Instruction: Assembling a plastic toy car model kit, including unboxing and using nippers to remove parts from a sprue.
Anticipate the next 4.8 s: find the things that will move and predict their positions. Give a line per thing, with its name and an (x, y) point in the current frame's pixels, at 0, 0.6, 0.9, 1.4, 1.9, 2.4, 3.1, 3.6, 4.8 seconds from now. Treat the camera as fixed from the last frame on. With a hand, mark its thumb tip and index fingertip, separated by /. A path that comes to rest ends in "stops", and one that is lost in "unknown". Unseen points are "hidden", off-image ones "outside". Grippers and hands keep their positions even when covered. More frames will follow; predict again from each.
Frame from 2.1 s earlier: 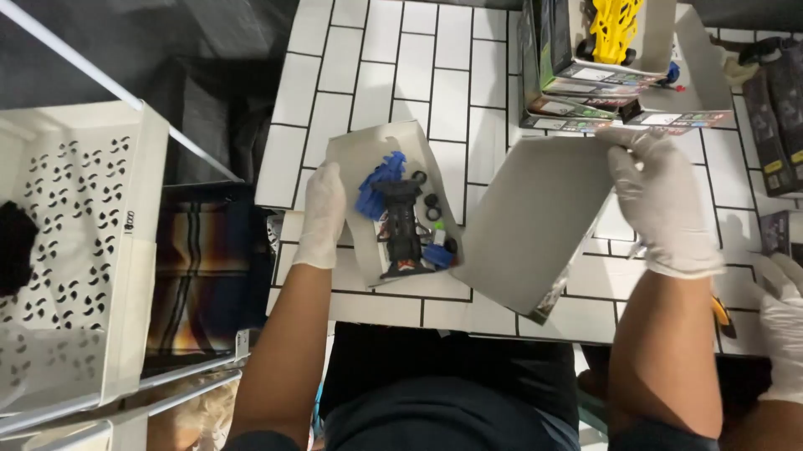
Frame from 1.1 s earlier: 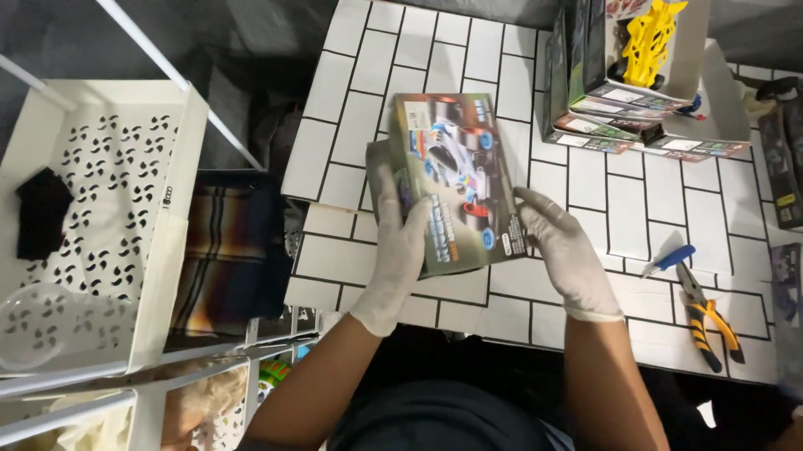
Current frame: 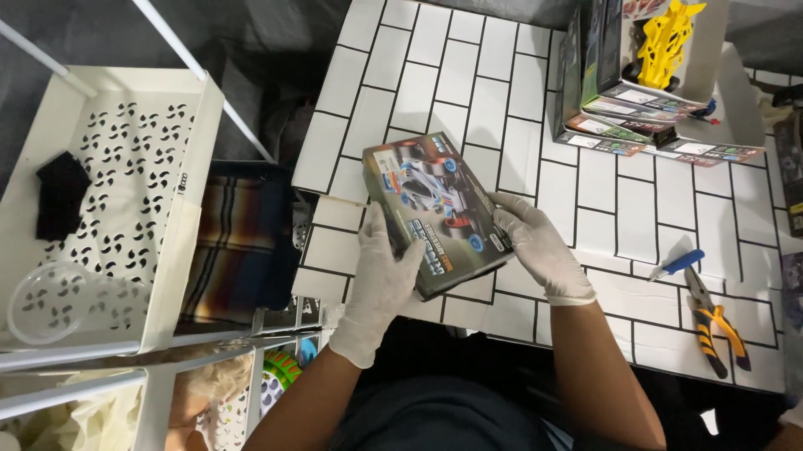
printed toy car box lid: (437, 213) (451, 184) (453, 184) (467, 176) (480, 176) (483, 176) (485, 176) (485, 173) (390, 37)
left hand: (425, 246)/(376, 207) (411, 270)/(396, 244) (411, 254)/(407, 253) (422, 240)/(412, 235) (471, 263)/(446, 219) (497, 258)/(475, 206) (458, 253)/(439, 202) (452, 248)/(438, 188) (374, 84)/(360, 46)
right hand: (487, 215)/(481, 196) (502, 217)/(508, 206) (502, 221)/(502, 210) (499, 222)/(515, 204) (508, 226)/(517, 208) (504, 228)/(515, 209) (494, 232)/(522, 199) (493, 240)/(523, 199) (450, 98)/(436, 68)

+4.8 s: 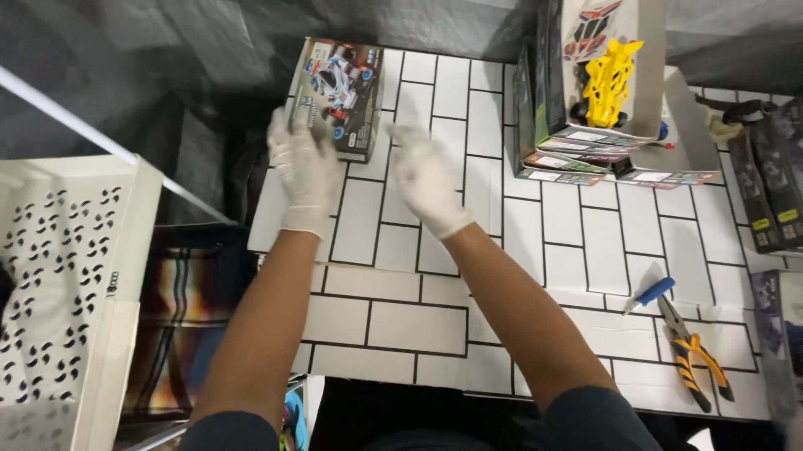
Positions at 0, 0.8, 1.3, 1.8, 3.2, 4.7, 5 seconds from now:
open gray cardboard box tray: (606, 69) (618, 70) (440, 267) (439, 280) (429, 291) stops
yellow toy car body shell: (609, 85) (611, 86) (443, 290) (442, 295) (440, 287) (447, 274) (447, 274)
black toy car chassis: (600, 114) (600, 118) (440, 318) (440, 324) (451, 314) hidden hidden
left hand: (326, 142)/(306, 109) (553, 97)/(545, 107) (398, 305)/(387, 284) (401, 309)/(387, 282) (441, 298)/(433, 274) (451, 310)/(433, 268) (451, 310)/(433, 268)
right hand: (402, 156)/(384, 127) (668, 136)/(661, 125) (486, 323)/(488, 320) (484, 315)/(497, 320) (464, 255)/(462, 237) (423, 230)/(435, 221) (424, 225)/(436, 220)

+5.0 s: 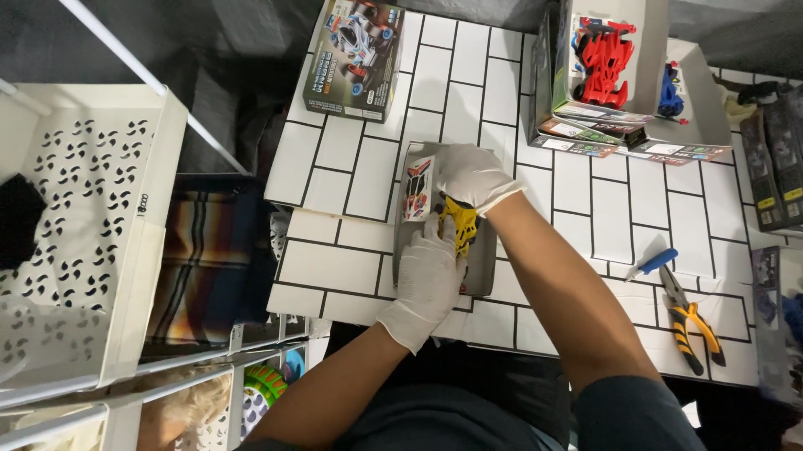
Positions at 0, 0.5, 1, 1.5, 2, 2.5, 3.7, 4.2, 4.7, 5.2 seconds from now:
yellow toy car body shell: (460, 227) (455, 227) (482, 214) (414, 206) (414, 207) (420, 207) (417, 193) (442, 216) (469, 246) (433, 278)
black toy car chassis: hidden (463, 232) (489, 250) (397, 200) (397, 198) (402, 197) (397, 186) (427, 206) (453, 236) (428, 286)
left hand: (462, 261)/(447, 221) (461, 255)/(437, 203) (471, 238)/(428, 183) (444, 222)/(430, 207) (439, 226)/(427, 208) (442, 226)/(430, 210) (438, 209)/(426, 194) (451, 207)/(451, 197) (464, 259)/(468, 236) (444, 268)/(453, 276)
right hand: (438, 182)/(450, 180) (478, 195)/(483, 196) (485, 209)/(504, 175) (460, 226)/(466, 232) (446, 235)/(452, 224) (454, 233)/(456, 228) (436, 245)/(438, 238) (447, 231)/(467, 190) (480, 222)/(486, 213) (477, 239)/(470, 237)

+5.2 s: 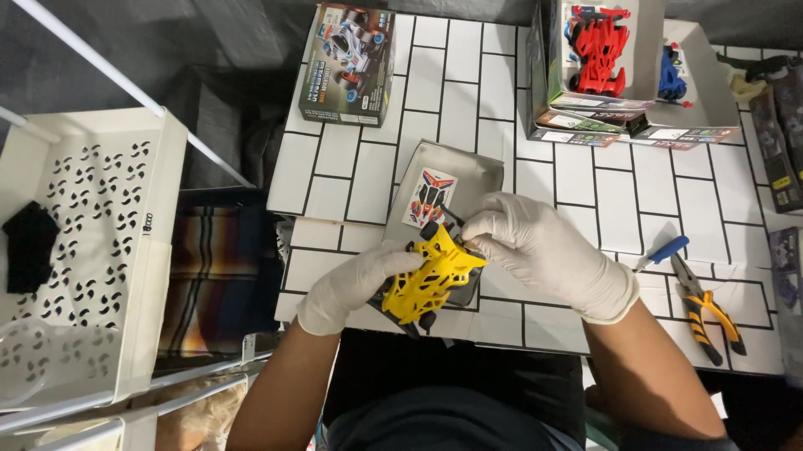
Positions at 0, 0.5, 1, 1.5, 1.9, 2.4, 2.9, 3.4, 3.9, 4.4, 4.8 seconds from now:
yellow toy car body shell: (428, 279) (412, 280) (414, 256) (457, 183) (463, 194) (499, 205) (435, 217) (435, 223) (433, 217) (435, 215) (439, 221)
black toy car chassis: (423, 288) (416, 293) (403, 273) (391, 225) (391, 236) (358, 235) (364, 241) stops
left hand: (437, 269)/(449, 277) (430, 263)/(442, 274) (426, 246)/(438, 248) (419, 230)/(424, 227) (416, 233)/(415, 226) (372, 229)/(350, 205) (485, 219)/(469, 206) (492, 233)/(460, 226) (486, 220)/(453, 220) (478, 219)/(449, 217) (469, 215)/(454, 216)
right hand: (471, 238)/(463, 236) (450, 247)/(442, 244) (443, 227)/(446, 216) (491, 183)/(495, 183) (492, 198)/(498, 198) (528, 220)/(535, 203) (465, 242)/(464, 230) (469, 258)/(469, 247) (463, 244)/(466, 252) (471, 237)/(468, 243) (469, 247)/(465, 230)

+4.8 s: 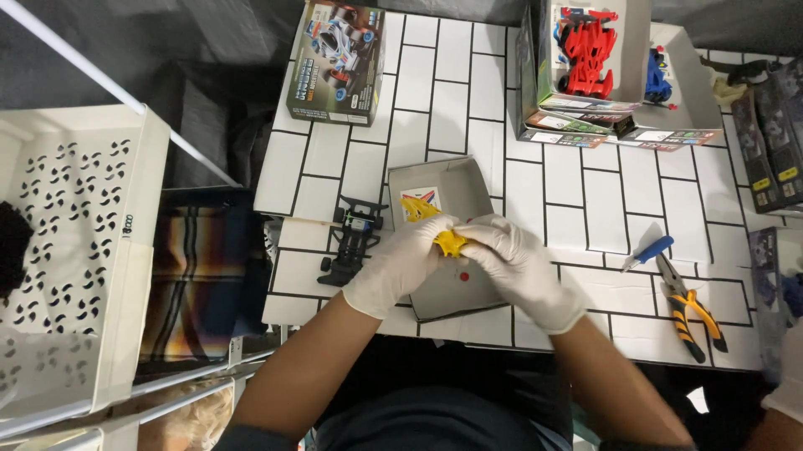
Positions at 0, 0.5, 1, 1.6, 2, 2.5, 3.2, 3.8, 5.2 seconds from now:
yellow toy car body shell: (429, 220) (438, 234) (423, 212) (419, 210) (425, 219) (424, 216) (436, 218) (443, 211) (436, 218)
black toy car chassis: (353, 242) (353, 242) (353, 242) (353, 242) (353, 242) (353, 242) (353, 242) (353, 242) (403, 247)
small yellow spoiler: hidden hidden hidden hidden hidden hidden hidden (497, 222) (466, 250)
left hand: (459, 214)/(444, 215) (473, 236)/(474, 235) (466, 205)/(442, 205) (455, 205)/(433, 210) (478, 212)/(444, 210) (477, 208)/(443, 208) (473, 238)/(464, 235) (466, 216)/(452, 200) (399, 269)/(390, 211)
right hand: (459, 246)/(455, 230) (477, 254)/(460, 241) (458, 264)/(454, 230) (469, 263)/(457, 226) (477, 250)/(464, 237) (479, 235)/(468, 236) (502, 234)/(484, 224) (499, 227)/(493, 214) (478, 254)/(491, 214)

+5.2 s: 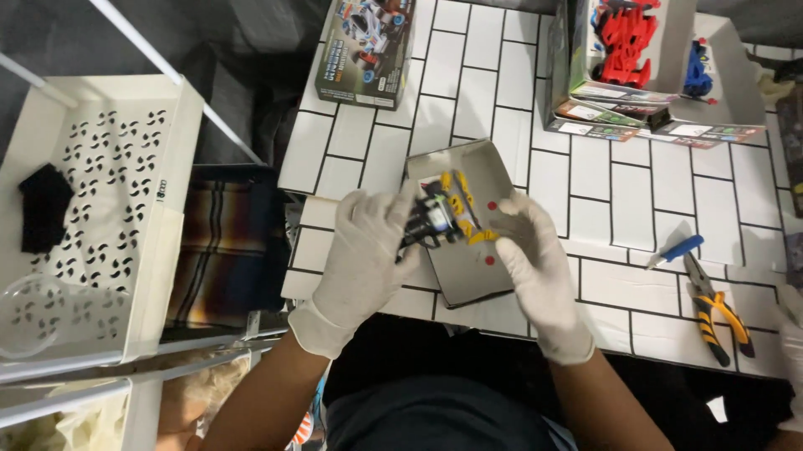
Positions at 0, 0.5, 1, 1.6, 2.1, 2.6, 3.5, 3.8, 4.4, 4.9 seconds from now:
black toy car chassis: (424, 220) (490, 255) (481, 268) (394, 234) (379, 234) (397, 213) stops
metal axle with black wheel: hidden hidden hidden (526, 248) (519, 244) (525, 241) (503, 234) (501, 234) (485, 226) (482, 217)
left hand: (417, 251)/(411, 192) (493, 246)/(491, 211) (477, 237)/(477, 237) (391, 204)/(392, 213) (381, 201)/(382, 199) (423, 210)/(431, 190) (477, 218)/(495, 219) (474, 210)/(492, 215) (458, 197)/(484, 216) (474, 185)/(496, 203)
right hand: (498, 238)/(512, 199) (492, 232)/(491, 229) (483, 250)/(479, 242) (540, 243)/(522, 248) (515, 253)/(516, 236) (520, 249)/(520, 235) (499, 232)/(501, 226) (491, 229)/(495, 222) (476, 227)/(481, 227) (478, 215)/(478, 215)

